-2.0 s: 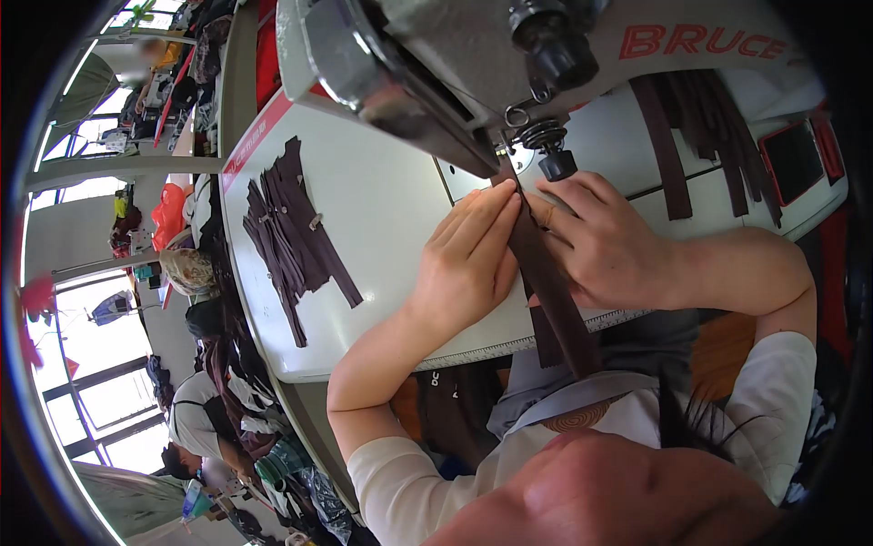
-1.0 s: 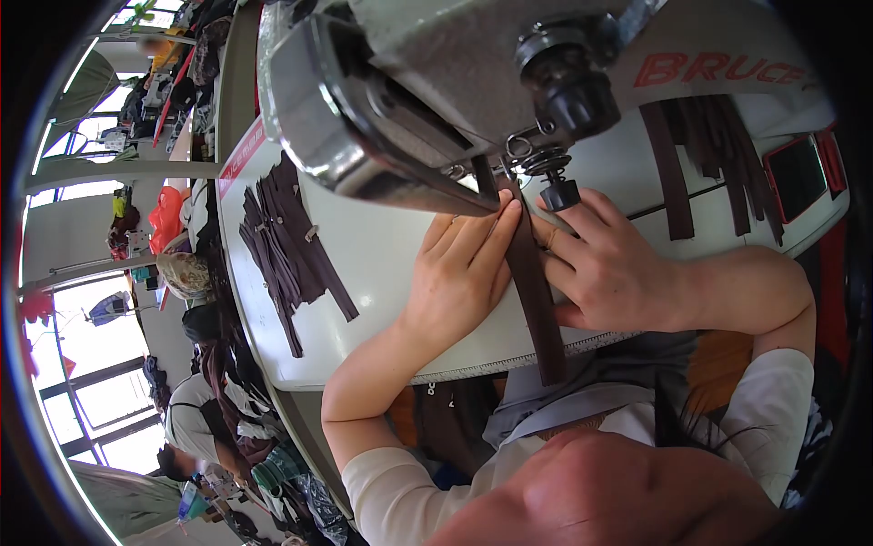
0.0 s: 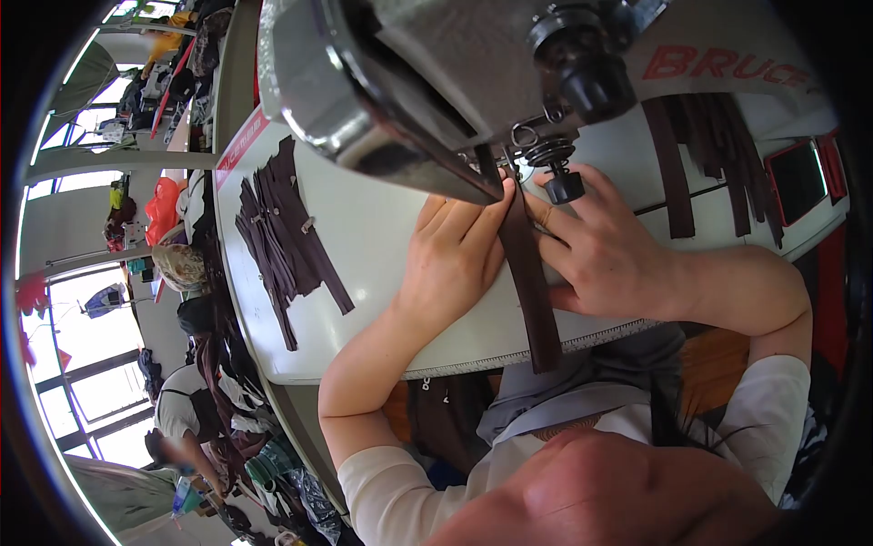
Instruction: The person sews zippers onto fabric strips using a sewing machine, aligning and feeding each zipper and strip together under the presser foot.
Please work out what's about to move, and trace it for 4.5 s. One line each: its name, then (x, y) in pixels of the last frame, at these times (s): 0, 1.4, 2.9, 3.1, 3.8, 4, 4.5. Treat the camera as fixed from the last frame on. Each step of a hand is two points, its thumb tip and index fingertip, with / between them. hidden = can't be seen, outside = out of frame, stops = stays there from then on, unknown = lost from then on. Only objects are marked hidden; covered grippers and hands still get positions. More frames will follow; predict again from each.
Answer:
brown fabric strip: (522, 254) (502, 209) (502, 213) (505, 214) (522, 240) (526, 243) (521, 231)
dark brown zipper: hidden (530, 267) (530, 272) (532, 271) (545, 348) (547, 349) (540, 333)
left hand: (491, 232)/(508, 182) (518, 239)/(509, 248) (511, 247)/(506, 255) (514, 249)/(509, 255) (507, 287)/(529, 254) (504, 292)/(530, 255) (498, 274)/(521, 236)
right hand: (541, 286)/(537, 235) (554, 344)/(544, 290) (555, 323)/(541, 286) (555, 325)/(542, 283) (559, 327)/(553, 283) (559, 324)/(561, 284) (551, 306)/(550, 258)

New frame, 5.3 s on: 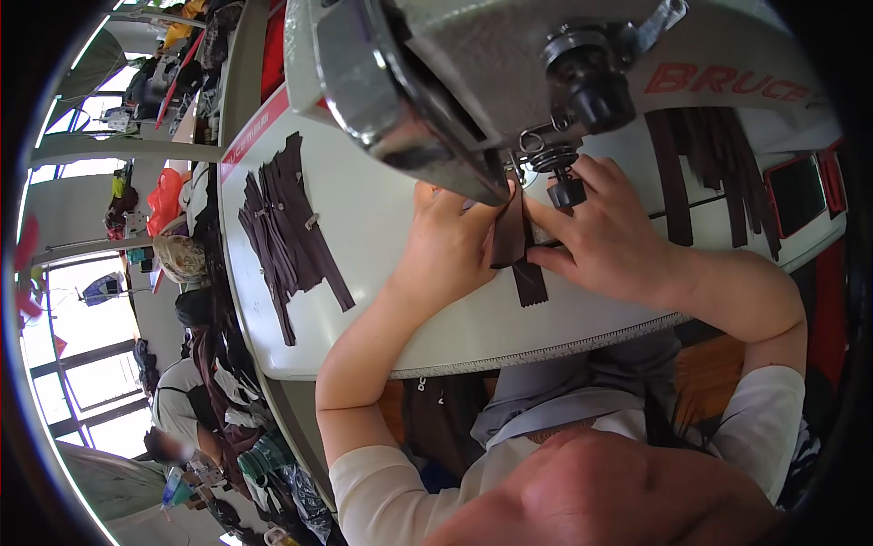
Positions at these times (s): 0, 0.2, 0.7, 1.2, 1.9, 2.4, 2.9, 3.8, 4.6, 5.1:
brown fabric strip: (510, 212) (502, 212) (498, 211) (515, 220) (525, 224) (523, 220) (516, 208) (522, 207) (512, 207) (493, 194)
dark brown zipper: (528, 277) (525, 264) (522, 253) (532, 298) (535, 301) (532, 290) (529, 269) (518, 244) (522, 274) (519, 228)
left hand: (474, 250)/(510, 188) (461, 246)/(500, 180) (478, 221)/(511, 176) (490, 250)/(516, 201) (491, 240)/(513, 205) (498, 228)/(512, 197) (491, 207)/(498, 180) (482, 205)/(495, 190) (476, 187)/(482, 164) (488, 208)/(494, 188)
right hand: (534, 254)/(539, 214) (529, 246)/(541, 211) (526, 244)/(531, 200) (537, 271)/(542, 232) (545, 265)/(538, 226) (540, 257)/(545, 223) (533, 242)/(546, 211) (546, 286)/(561, 266) (546, 288)/(554, 268) (548, 292)/(534, 251)

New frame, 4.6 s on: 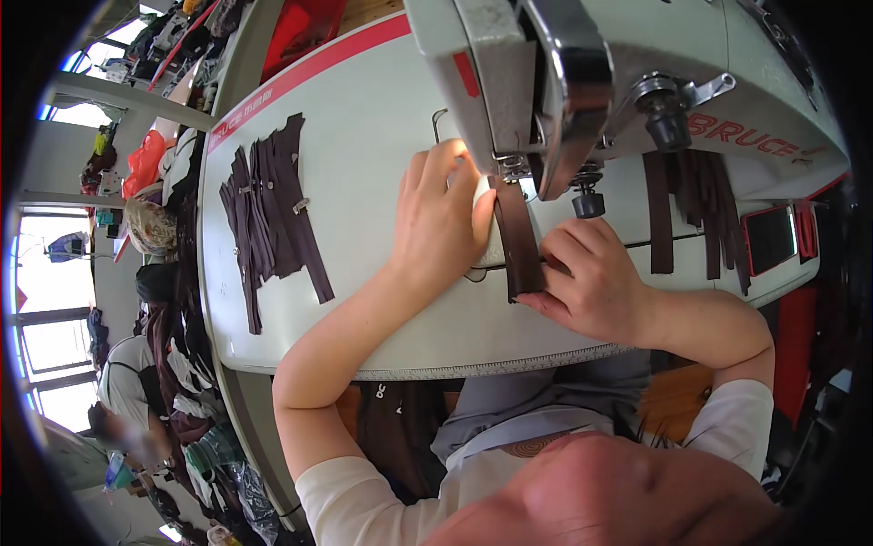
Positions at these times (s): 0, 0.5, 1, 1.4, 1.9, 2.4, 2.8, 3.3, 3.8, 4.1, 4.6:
brown fabric strip: (513, 218) (498, 203) (508, 212) (512, 221) (515, 222) (513, 209) (512, 212) (521, 214) (517, 204) (516, 196) (512, 198)
dark brown zipper: (513, 284) (518, 239) (519, 261) (520, 265) (520, 266) (529, 272) (531, 273) (525, 243) (516, 225) stops
left hand: (481, 195)/(492, 173) (491, 216)/(501, 197) (509, 230)/(498, 229) (510, 245)/(496, 238) (513, 243)/(502, 241) (502, 280)/(522, 260) (500, 283)/(522, 256) (502, 254)/(518, 225) (499, 221)/(509, 202) (498, 216)/(507, 199) (499, 214)/(495, 205)
right hand: (534, 300)/(545, 281) (536, 304)/(529, 262) (538, 324)/(535, 291) (538, 324)/(532, 291) (537, 323)/(534, 291) (541, 322)/(537, 290) (540, 326)/(535, 292) (534, 310)/(529, 263) (525, 281)/(523, 230) (532, 290)/(529, 248) (531, 288)/(531, 251)

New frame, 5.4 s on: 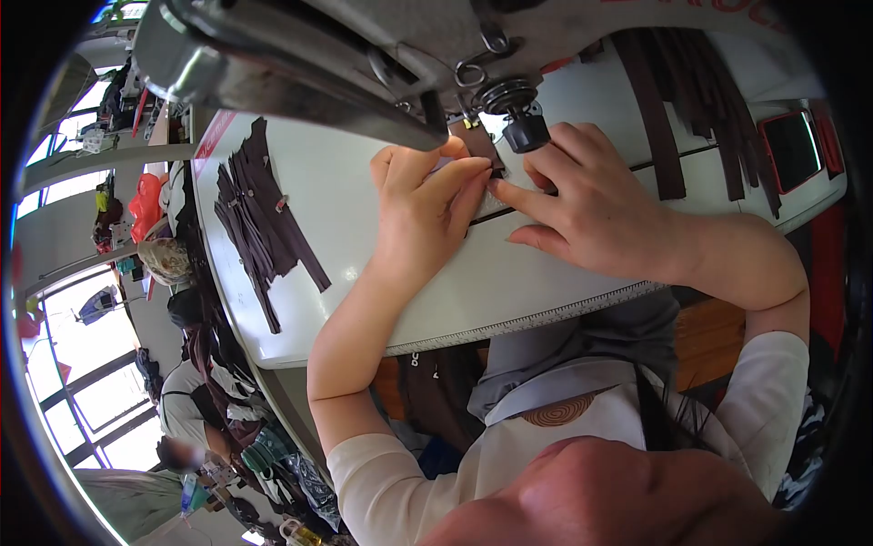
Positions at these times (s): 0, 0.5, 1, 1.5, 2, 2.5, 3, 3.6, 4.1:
brown fabric strip: (477, 142) (480, 142) (488, 151) (475, 138) (461, 98) (450, 68) (437, 48) hidden hidden
left hand: (476, 179)/(481, 162) (449, 208)/(491, 165) (451, 209)/(486, 175) (442, 192)/(473, 152) (432, 175)/(453, 129) (416, 131)/(420, 109) (348, 81)/(346, 80) (378, 203)/(384, 184) (309, 254)/(295, 254)
right hand: (522, 239)/(510, 196) (527, 199)/(510, 170) (531, 193)/(517, 174) (515, 165)/(506, 141) (514, 167)/(504, 140) (519, 168)/(517, 144) (535, 152)/(545, 134) (535, 186)/(538, 170) (542, 189)/(540, 170)

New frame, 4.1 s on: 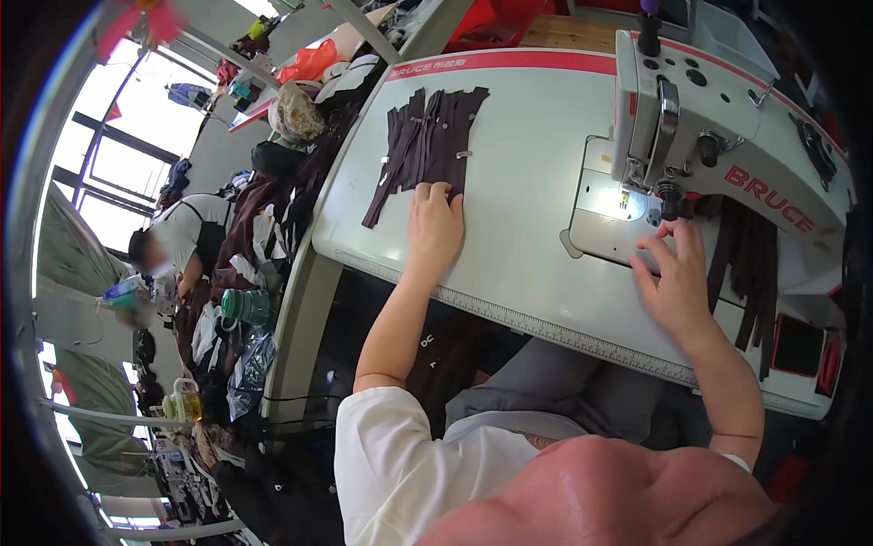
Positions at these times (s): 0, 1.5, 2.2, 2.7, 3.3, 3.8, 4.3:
dark brown zipper: (460, 154) (604, 283) (606, 276) (612, 276) (629, 226) (611, 274) (613, 290)
brown fabric strip: (720, 263) (720, 263) (720, 263) (702, 273) (611, 292) (577, 272) (599, 278)
left hand: (458, 195)/(445, 187) (591, 241)/(609, 225) (594, 227)/(620, 212) (599, 233)/(627, 223) (598, 251)/(628, 237) (594, 217)/(599, 207) (592, 238)/(615, 231)
right hand: (639, 262)/(647, 249) (601, 296)/(609, 259) (641, 264)/(653, 236) (701, 262)/(712, 257) (623, 333)/(615, 320) (614, 271)/(613, 249) (613, 280)/(620, 259)

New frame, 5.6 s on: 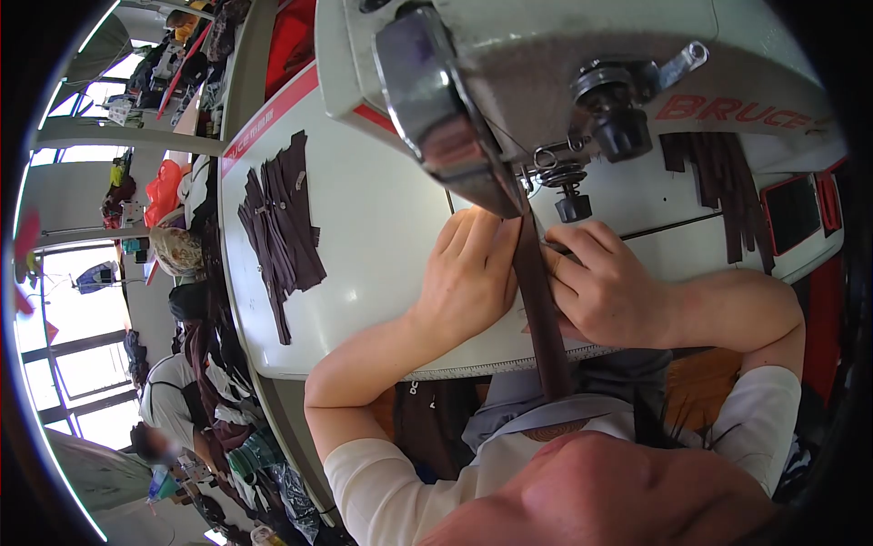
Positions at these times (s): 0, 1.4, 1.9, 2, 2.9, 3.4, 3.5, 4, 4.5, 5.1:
dark brown zipper: (542, 246) hidden hidden hidden (534, 295) (534, 294) (534, 293) (544, 368) (540, 353) (531, 303)
brown fabric strip: (536, 289) (531, 285) (527, 281) (527, 281) (506, 224) (511, 227) (512, 233) (529, 261) (526, 248) (521, 237)
left hand: (507, 254)/(516, 213) (501, 248)/(509, 209) (499, 240)/(508, 191) (501, 239)/(506, 193) (513, 257)/(508, 257) (516, 262)/(509, 267) (515, 268)/(511, 266) (508, 303)/(531, 260) (501, 280)/(528, 240) (494, 256)/(517, 207)
right hand: (547, 312)/(547, 272) (545, 311)/(546, 270) (541, 301)/(538, 259) (541, 300)/(537, 258) (553, 349)/(541, 300) (551, 349)/(540, 299) (550, 349)/(542, 298) (551, 352)/(547, 308) (547, 340)/(541, 290) (538, 307)/(529, 256)

